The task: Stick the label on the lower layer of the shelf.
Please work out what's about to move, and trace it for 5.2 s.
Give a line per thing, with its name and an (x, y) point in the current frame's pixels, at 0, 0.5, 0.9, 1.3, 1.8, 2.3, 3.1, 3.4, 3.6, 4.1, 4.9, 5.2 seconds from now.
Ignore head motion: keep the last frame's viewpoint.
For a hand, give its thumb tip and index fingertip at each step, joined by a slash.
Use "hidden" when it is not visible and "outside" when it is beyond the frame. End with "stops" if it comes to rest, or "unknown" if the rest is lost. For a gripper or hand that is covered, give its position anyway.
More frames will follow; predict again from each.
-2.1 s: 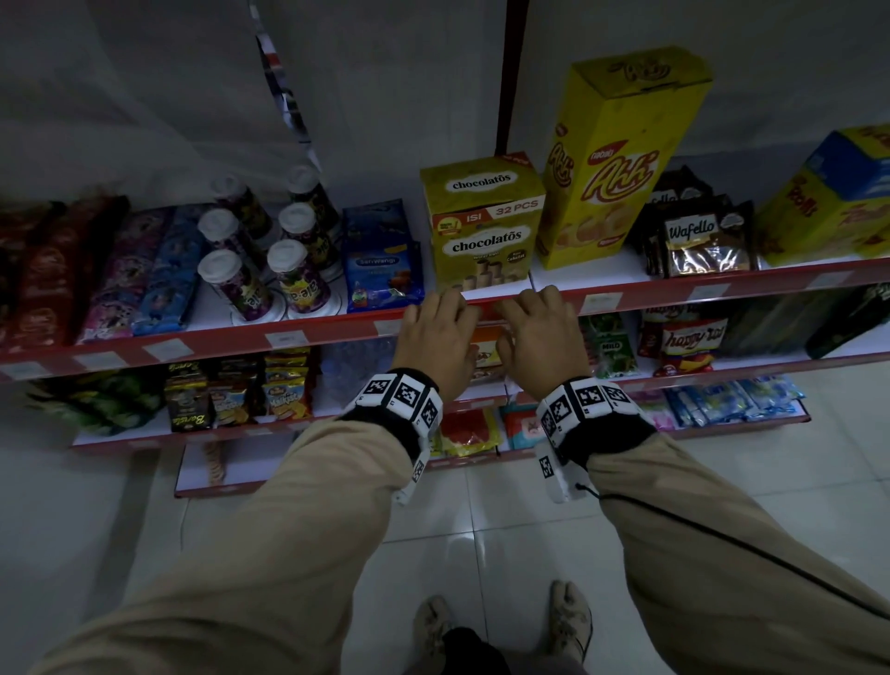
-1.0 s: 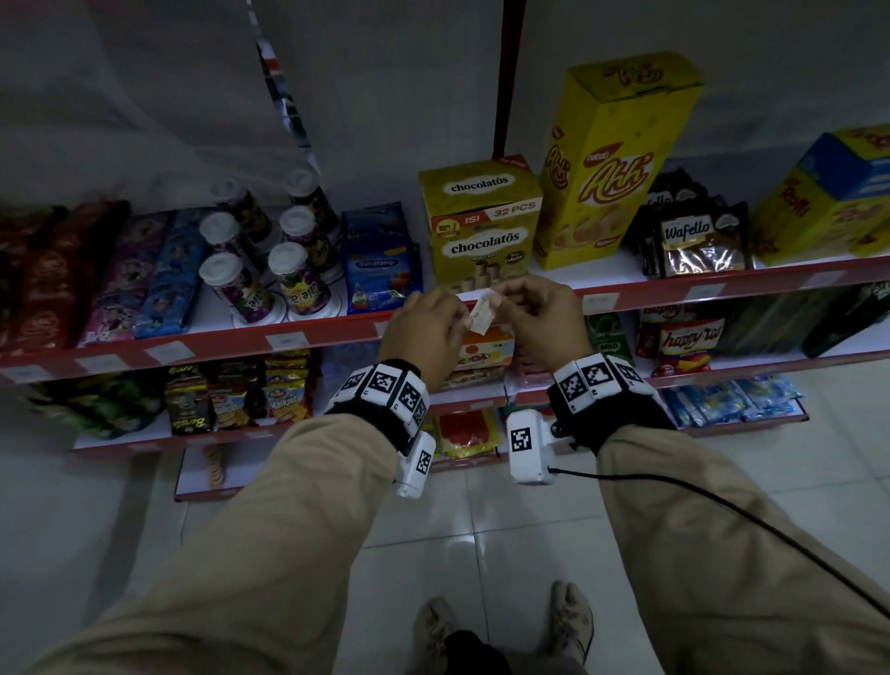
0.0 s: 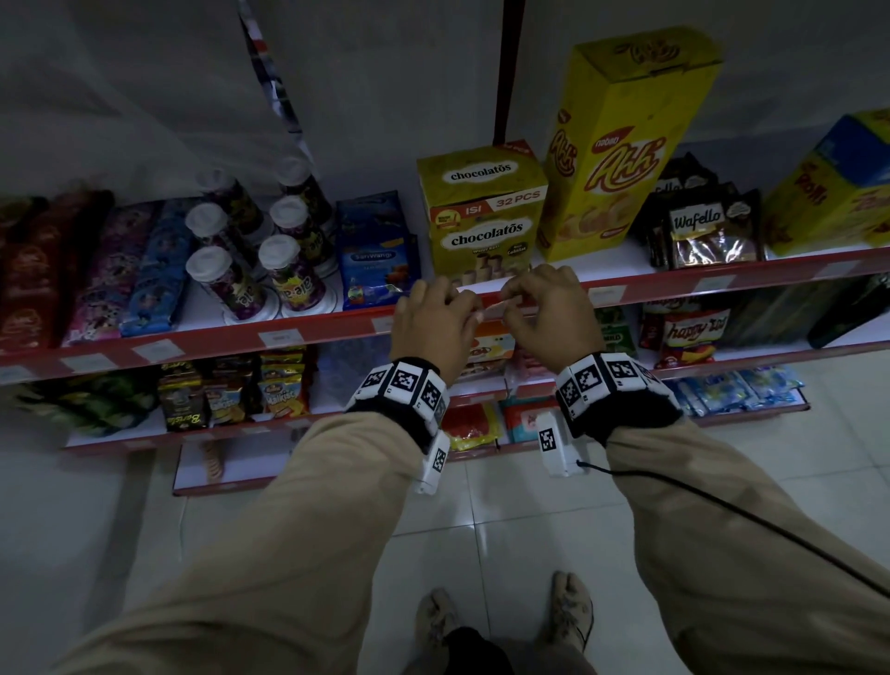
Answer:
small white price label: (382, 324) (382, 324) (382, 324) (382, 324) (382, 324) (382, 324) (383, 303) (384, 294) (382, 297) (379, 313) (385, 319) (389, 325)
left hand: (475, 313)/(470, 305) (458, 315)/(461, 306) (460, 308)/(464, 302) (421, 322)/(427, 305) (357, 346)/(365, 315) (348, 350)/(373, 309) (350, 352)/(365, 316) (351, 334)/(363, 297) (366, 316)/(360, 294) (362, 316)/(359, 313) (361, 323)/(363, 313) (362, 328)/(365, 313)
right hand: (511, 308)/(505, 297) (518, 313)/(513, 306) (521, 316)/(515, 302) (481, 317)/(471, 305) (422, 340)/(420, 316) (405, 346)/(404, 324) (397, 329)/(401, 318) (405, 301)/(400, 287) (393, 312)/(399, 285) (391, 305)/(382, 293) (406, 317)/(401, 304) (410, 323)/(411, 315)

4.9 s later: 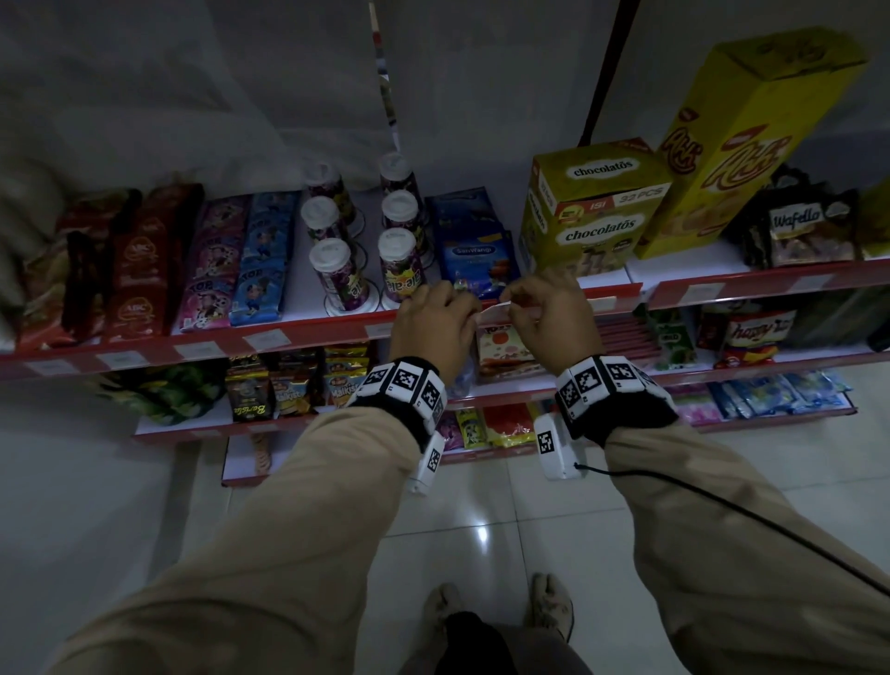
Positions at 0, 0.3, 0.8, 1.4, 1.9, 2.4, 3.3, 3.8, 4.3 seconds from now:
left hand: (471, 315)/(468, 306) (469, 320)/(468, 306) (468, 325)/(466, 311) (463, 326)/(467, 311) (442, 341)/(455, 312) (354, 356)/(364, 310) (347, 359)/(357, 327) (339, 349)/(354, 325) (354, 332)/(348, 327)
right hand: (515, 310)/(509, 297) (517, 316)/(515, 308) (524, 318)/(519, 314) (537, 326)/(524, 314) (524, 328)/(512, 308) (419, 346)/(430, 322) (402, 349)/(397, 329) (405, 330)/(397, 318) (372, 334)/(375, 322)

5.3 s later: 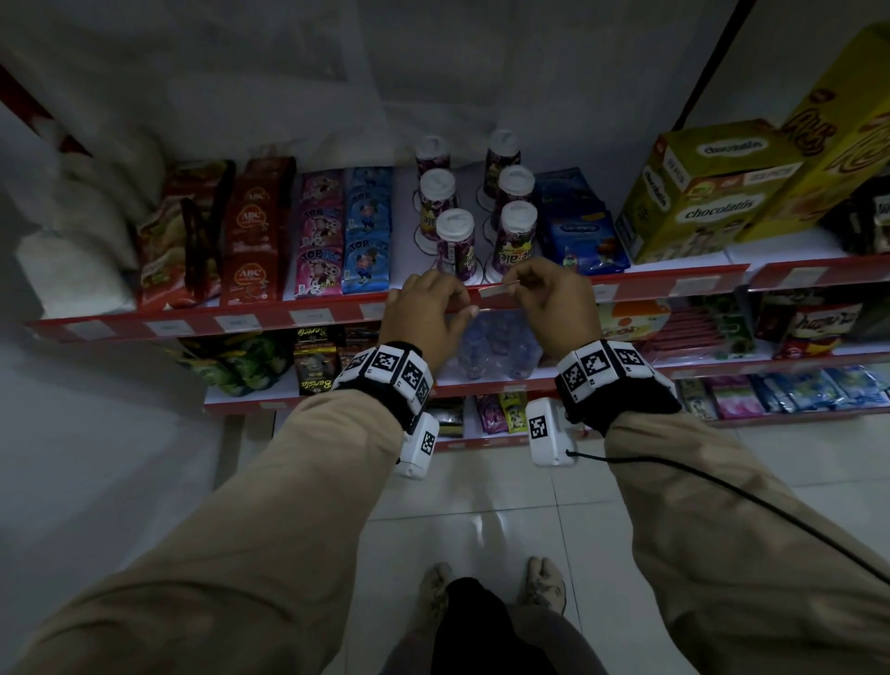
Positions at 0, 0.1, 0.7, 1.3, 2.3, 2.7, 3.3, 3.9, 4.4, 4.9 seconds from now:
left hand: (471, 309)/(461, 304) (470, 311)/(460, 301) (468, 303)/(466, 293) (466, 304)/(462, 297) (435, 335)/(446, 293) (356, 346)/(365, 298) (332, 345)/(349, 304) (339, 367)/(354, 310) (343, 332)/(349, 299) (347, 302)/(347, 299)
right hand: (516, 287)/(508, 282) (518, 284)/(510, 280) (518, 303)/(509, 291) (521, 301)/(512, 289) (494, 325)/(502, 290) (423, 326)/(437, 296) (397, 331)/(392, 307) (390, 334)/(393, 312) (388, 291)/(385, 285) (377, 300)/(381, 298)

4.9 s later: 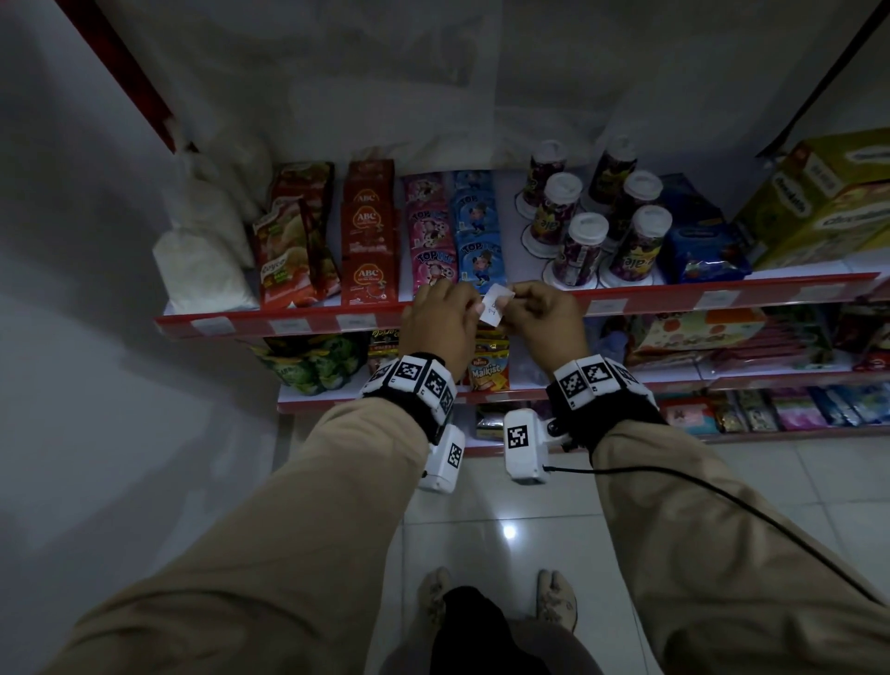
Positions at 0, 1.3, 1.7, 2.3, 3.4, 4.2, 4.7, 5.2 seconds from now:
left hand: (476, 303)/(471, 300) (474, 308)/(473, 292) (471, 312)/(466, 302) (466, 314)/(463, 308) (433, 345)/(446, 304) (399, 350)/(419, 310) (400, 334)/(412, 302) (407, 313)/(402, 314)
right hand: (505, 302)/(504, 300) (518, 303)/(509, 295) (515, 312)/(509, 295) (517, 313)/(517, 309) (493, 330)/(491, 305) (454, 344)/(448, 324) (459, 316)/(454, 308) (430, 316)/(435, 300)

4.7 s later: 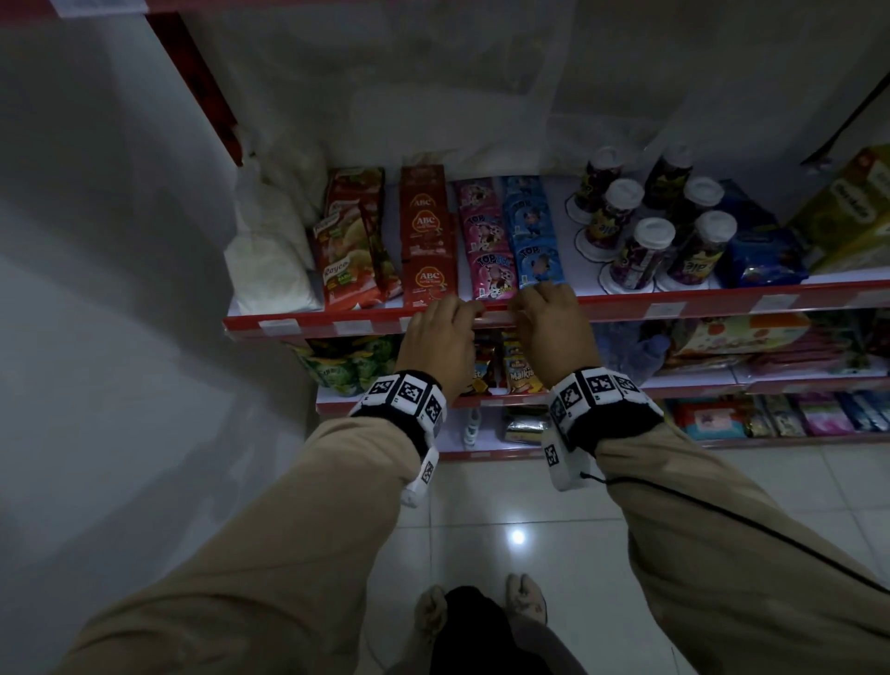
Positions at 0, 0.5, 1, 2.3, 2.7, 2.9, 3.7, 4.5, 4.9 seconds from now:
small white price label: hidden (485, 305) (494, 322) (507, 318) (502, 320) (502, 320) hidden (505, 318) (505, 318)
left hand: (467, 335)/(477, 304) (474, 314)/(467, 316) (480, 326)/(471, 317) (483, 318)/(480, 310) (483, 318)/(480, 307) (477, 323)/(479, 310) (420, 337)/(434, 311) (390, 357)/(400, 319) (390, 341)/(396, 312)
right hand: (524, 318)/(519, 310) (498, 318)/(503, 302) (512, 314)/(503, 303) (517, 325)/(517, 309) (528, 321)/(527, 312) (528, 322)/(527, 314) (490, 327)/(486, 314) (438, 340)/(437, 321) (435, 322)/(431, 316)

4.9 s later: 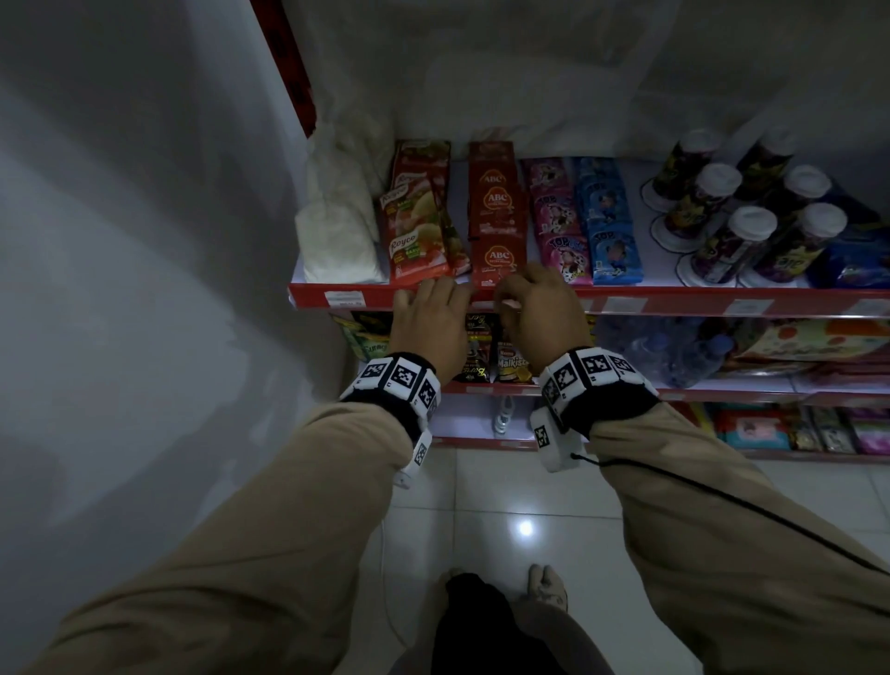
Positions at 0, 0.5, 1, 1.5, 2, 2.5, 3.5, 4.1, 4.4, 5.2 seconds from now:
small white price label: hidden (484, 285) (486, 302) (485, 314) (509, 287) (496, 304) (495, 304) (495, 304) (495, 304) hidden
small white price label: (417, 303) (417, 303) (417, 303) (417, 303) (417, 303) (417, 303) (417, 303) (417, 303) (417, 303) (420, 282)
left hand: (458, 319)/(465, 290) (472, 294)/(466, 289) (469, 301)/(464, 300) (473, 304)/(460, 300) (472, 303)/(461, 303) (475, 305)/(472, 293) (453, 323)/(464, 294) (392, 340)/(396, 292) (379, 352)/(396, 299) (393, 309)/(388, 280)
right hand: (506, 303)/(501, 296) (493, 306)/(493, 293) (500, 292)/(497, 285) (499, 305)/(489, 293) (527, 281)/(519, 279) (513, 308)/(509, 296) (516, 319)/(512, 292) (461, 321)/(442, 296) (438, 331)/(428, 300) (417, 293)/(419, 278)

